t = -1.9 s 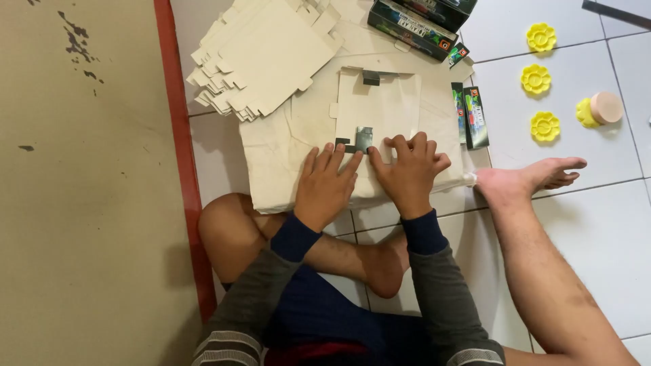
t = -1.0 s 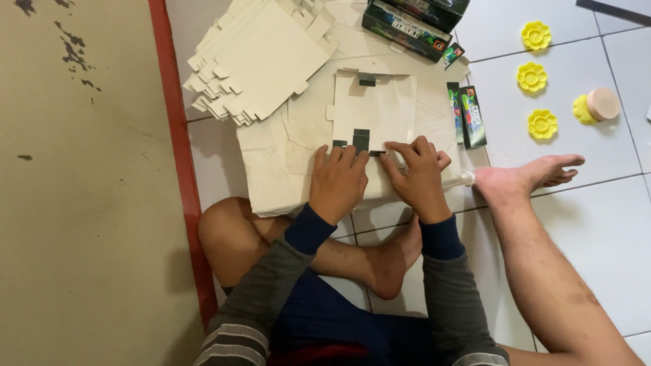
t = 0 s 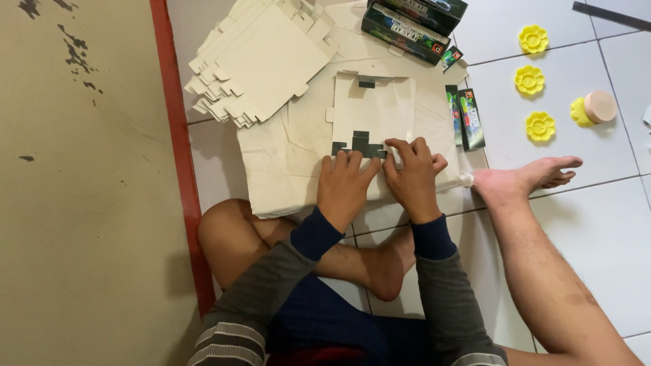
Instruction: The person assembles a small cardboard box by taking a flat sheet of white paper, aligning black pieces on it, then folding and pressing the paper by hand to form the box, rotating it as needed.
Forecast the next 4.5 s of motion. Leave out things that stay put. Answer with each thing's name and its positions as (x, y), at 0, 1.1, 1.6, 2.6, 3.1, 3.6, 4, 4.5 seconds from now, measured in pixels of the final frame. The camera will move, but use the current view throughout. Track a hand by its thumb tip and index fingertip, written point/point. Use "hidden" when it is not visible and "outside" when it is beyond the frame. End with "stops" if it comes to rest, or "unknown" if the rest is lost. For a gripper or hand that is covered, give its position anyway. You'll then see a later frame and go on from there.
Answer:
cardboard box blank, white inside with black printed outside: (372, 116) (359, 110) (355, 110) (375, 124) (369, 127) (373, 139) stops
left hand: (364, 170)/(374, 158) (376, 172)/(375, 148) (380, 164)/(382, 147) (335, 159)/(333, 152) (337, 166)/(337, 150) (351, 182)/(344, 151) (351, 171)/(339, 150) (343, 168)/(336, 161)
right hand: (388, 155)/(386, 142) (384, 142)/(392, 141) (388, 154)/(386, 144) (398, 155)/(393, 144) (396, 163)/(394, 141) (380, 184)/(386, 166) (386, 170)/(393, 163) (384, 180)/(394, 161)

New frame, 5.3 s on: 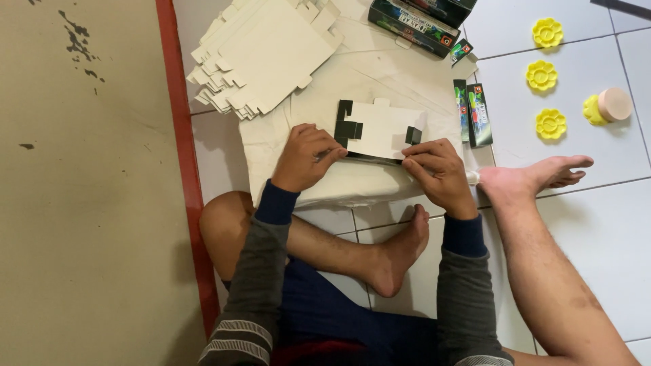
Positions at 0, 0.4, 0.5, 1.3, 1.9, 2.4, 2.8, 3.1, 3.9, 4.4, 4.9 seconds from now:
cardboard box blank, white inside with black printed outside: (379, 133) (380, 133) (379, 132) (374, 135) (374, 117) (374, 115) (373, 115) (372, 113) (376, 117) (374, 116) (371, 122)
left hand: (346, 150)/(342, 154) (347, 153)/(344, 147) (348, 154)/(344, 152) (352, 166)/(345, 157) (346, 151)/(346, 148) (342, 146)/(347, 148) (356, 166)/(363, 146) (362, 167)/(368, 143) (360, 174)/(368, 148) (332, 146)/(336, 144) (325, 148)/(321, 134)
right hand: (404, 159)/(403, 162) (403, 160)/(408, 152) (402, 159)/(407, 153) (399, 166)/(405, 150) (400, 155)/(401, 149) (401, 151)/(397, 148) (394, 157)/(392, 148) (380, 172)/(375, 147) (395, 168)/(393, 152) (387, 161)/(393, 150) (388, 170)/(385, 156)

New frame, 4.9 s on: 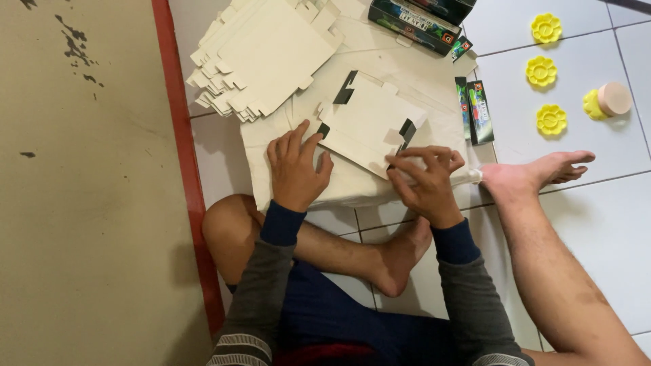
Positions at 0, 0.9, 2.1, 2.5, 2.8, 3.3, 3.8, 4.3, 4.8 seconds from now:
cardboard box blank, white inside with black printed outside: (370, 124) (358, 116) (364, 118) (359, 133) (355, 131) (354, 139) (356, 136) (358, 136) (362, 135)
left hand: (325, 152)/(321, 137) (340, 158)/(340, 148) (322, 166)/(320, 118) (309, 148)/(327, 129) (311, 155)/(327, 135) (316, 135)/(299, 95) (323, 130)/(309, 112) (398, 100)/(370, 85) (397, 104)/(408, 78)
right hand: (388, 172)/(385, 158) (401, 158)/(386, 155) (381, 152)/(374, 163) (384, 161)/(380, 165) (382, 158)/(373, 144) (375, 163)/(363, 155) (376, 163)/(366, 155) (379, 164)/(372, 159) (380, 166)/(376, 153)

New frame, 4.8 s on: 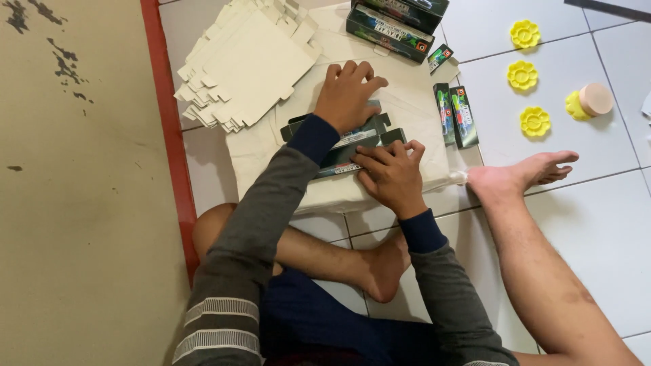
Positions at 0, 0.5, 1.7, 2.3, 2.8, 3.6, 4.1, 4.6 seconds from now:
cardboard box blank, white inside with black printed outside: (342, 138) (339, 138) (321, 140) stops
left hand: (374, 108)/(383, 82) (302, 182)/(314, 154) (282, 150)/(279, 137) (325, 173)/(324, 147) (317, 182)/(308, 155) (322, 177)/(321, 157) stops
right hand: (360, 168)/(354, 155) (359, 158)/(360, 151) (360, 135)/(377, 111) (325, 168)/(324, 146) (351, 157)/(356, 137) (350, 160)/(351, 158) (333, 162)/(331, 160) (360, 140)/(361, 132)

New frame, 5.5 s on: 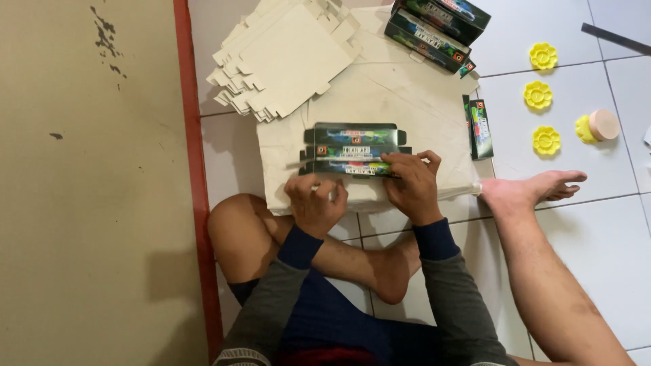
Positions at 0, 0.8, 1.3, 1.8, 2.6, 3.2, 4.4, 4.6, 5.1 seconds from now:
cardboard box blank, white inside with black printed outside: (356, 150) (355, 162) (354, 164) (356, 164) (353, 164) (359, 163) (361, 175) (363, 172) (368, 182)
left hand: (335, 183)/(330, 186) (329, 135)/(323, 114) (327, 141)/(325, 115) (329, 131)/(335, 118) (327, 140)/(339, 125) (339, 137)/(337, 121) (356, 173)/(363, 149) (356, 162)/(363, 144) (348, 160)/(342, 159)
right hand: (382, 167)/(387, 174) (387, 155)/(385, 140) (383, 149)/(391, 132) (377, 146)/(381, 119) (375, 137)/(373, 135) (384, 138)/(396, 126) (382, 176)/(397, 151) (389, 172)/(406, 146) (399, 157)/(408, 151)

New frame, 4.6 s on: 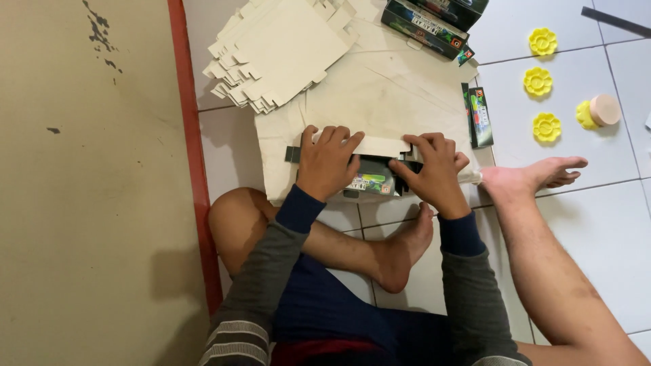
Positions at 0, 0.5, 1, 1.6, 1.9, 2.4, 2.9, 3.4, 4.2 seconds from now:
cardboard box blank, white inside with black printed outside: (362, 165) (368, 174) (379, 184) (380, 186) (379, 184) (361, 157) (364, 172) (359, 165) (352, 170)
left hand: (355, 154)/(361, 136) (347, 152)/(341, 152) (349, 145)/(351, 128) (355, 160)/(361, 144) (348, 156)/(359, 138) (318, 159)/(299, 153) (330, 150)/(316, 138) (336, 137)/(322, 123) (361, 154)/(367, 132)
right hand: (388, 163)/(404, 138) (398, 148)/(407, 142) (383, 149)/(374, 147) (381, 158)/(373, 144) (373, 159)/(375, 136) (405, 140)/(412, 150) (404, 165)/(419, 182) (401, 173)/(399, 158) (375, 198)/(379, 175)

